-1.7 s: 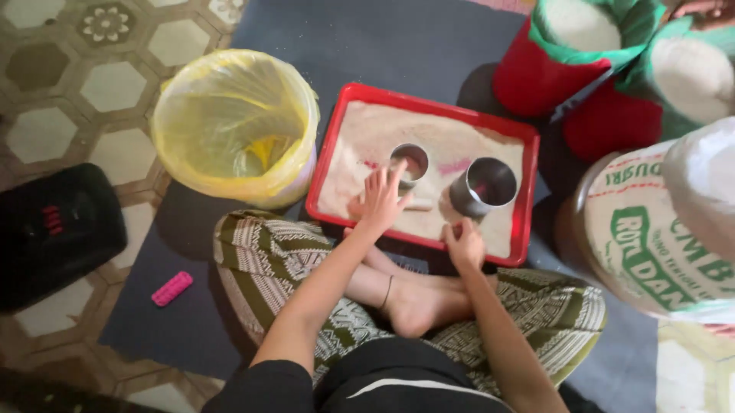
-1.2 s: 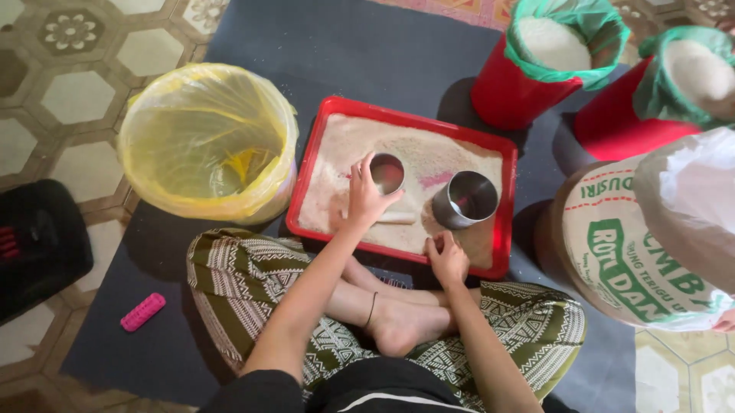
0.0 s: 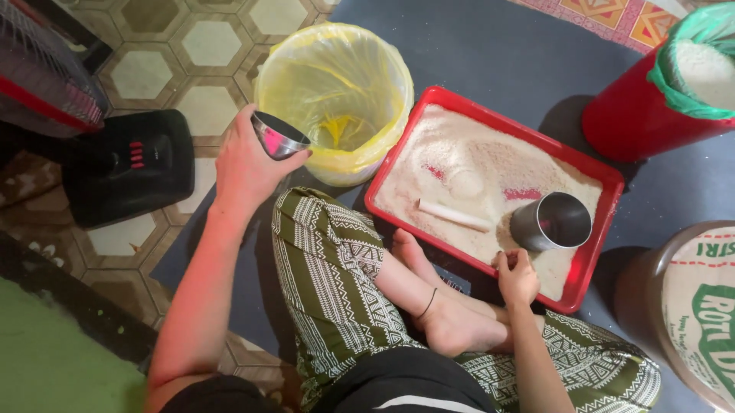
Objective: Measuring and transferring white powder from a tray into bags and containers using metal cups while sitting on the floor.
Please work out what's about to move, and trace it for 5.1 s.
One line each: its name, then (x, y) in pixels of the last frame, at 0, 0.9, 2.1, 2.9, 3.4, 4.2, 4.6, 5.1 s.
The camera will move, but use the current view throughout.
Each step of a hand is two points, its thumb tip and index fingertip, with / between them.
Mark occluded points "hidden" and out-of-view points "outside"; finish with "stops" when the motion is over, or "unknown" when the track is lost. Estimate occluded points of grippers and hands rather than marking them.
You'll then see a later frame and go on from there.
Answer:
small steel cup: (277, 138) (296, 125) (307, 111) (281, 69) (299, 77) (448, 169) (454, 166) (453, 165)
left hand: (311, 154)/(255, 109) (314, 156)/(288, 90) (303, 140)/(315, 65) (290, 86)/(327, 50) (316, 102)/(354, 48) (451, 191)/(449, 153) (471, 166)/(457, 157) (470, 164)/(455, 158)

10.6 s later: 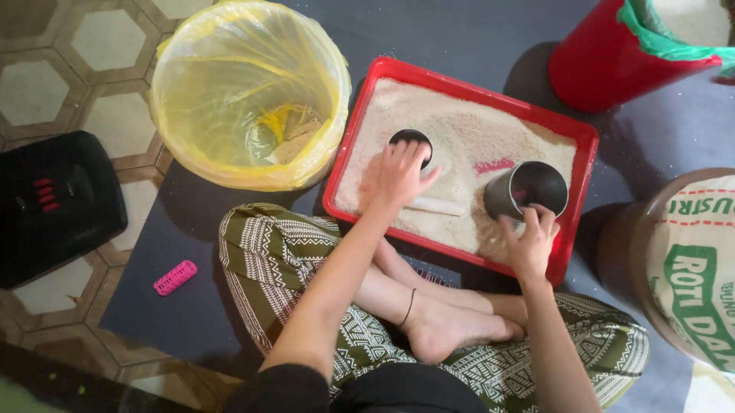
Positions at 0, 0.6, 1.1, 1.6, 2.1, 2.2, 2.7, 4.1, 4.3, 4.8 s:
small steel cup: (410, 149) (381, 149) (384, 149) (385, 129) (412, 174) (415, 182) (418, 138) (416, 150) stops
large steel cup: (527, 193) (531, 186) (502, 178) (517, 168) (475, 177) (479, 184) (513, 172) (506, 176) stops
red bucket with green liner: hidden (612, 28) (612, 28) (612, 28) (612, 28) (612, 28) (612, 28) (612, 28) (612, 28) (607, 0)
left hand: (439, 164)/(424, 154) (394, 155)/(383, 157) (396, 154)/(387, 156) (405, 137)/(394, 131) (432, 180)/(422, 178) (425, 183)/(416, 179) (435, 155)/(433, 150) (392, 168)/(386, 162) (382, 160)/(380, 152) (380, 156)/(367, 143)
right hand: (502, 219)/(520, 208) (518, 188)/(533, 194) (482, 206)/(512, 159) (495, 178)/(537, 150) (445, 192)/(486, 167) (452, 196)/(492, 175) (505, 177)/(551, 169) (539, 163)/(541, 167) (586, 134)/(611, 124) (620, 40)/(653, 6)

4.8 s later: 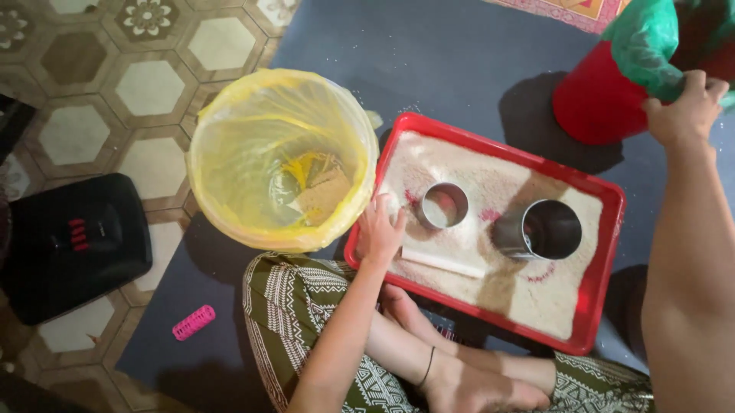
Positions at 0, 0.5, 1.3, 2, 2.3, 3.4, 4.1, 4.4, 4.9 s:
small steel cup: (442, 208) (442, 208) (442, 208) (442, 208) (442, 208) (441, 208) (361, 269) (153, 294) (199, 225)
red bucket with green liner: (637, 69) (533, 39) (357, 60) stops
white leveling stick: (443, 263) (443, 263) (443, 263) (433, 266) (435, 268) (445, 265) (429, 256) stops
left hand: (403, 213)/(390, 199) (405, 214)/(388, 199) (407, 216)/(390, 204) (421, 219)/(416, 201) (421, 220)/(419, 199) (456, 231)/(437, 182) (402, 294)/(317, 240) (211, 281)/(92, 265) (237, 240)/(183, 179)
right hand: (651, 105)/(686, 76) (564, 70)/(562, 53) (401, 99)/(390, 79) (444, 285)/(449, 267) (456, 294)/(459, 273) (443, 285)/(455, 266) (433, 280)/(450, 266) stops

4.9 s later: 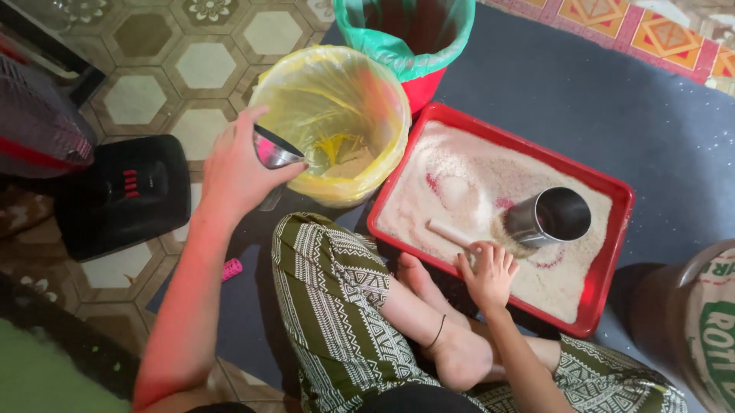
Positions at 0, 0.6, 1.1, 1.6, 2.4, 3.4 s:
small steel cup: (273, 150) (289, 150) (233, 70) (320, 132) (479, 195) (493, 188)
red bucket with green liner: hidden hidden (721, 184) (721, 184) (721, 184) (587, 49)
white leveling stick: (455, 236) (454, 237) (456, 237) (457, 235) (480, 242) (480, 242)
left hand: (302, 168)/(265, 111) (300, 182)/(323, 117) (271, 86)/(293, 44) (333, 149)/(372, 99) (479, 218)/(479, 178) (382, 203)/(381, 187)
right hand: (456, 256)/(475, 248) (456, 259)/(474, 249) (462, 259)/(476, 249) (460, 255)/(476, 246) (622, 210)/(656, 203) (565, 97)/(578, 86)

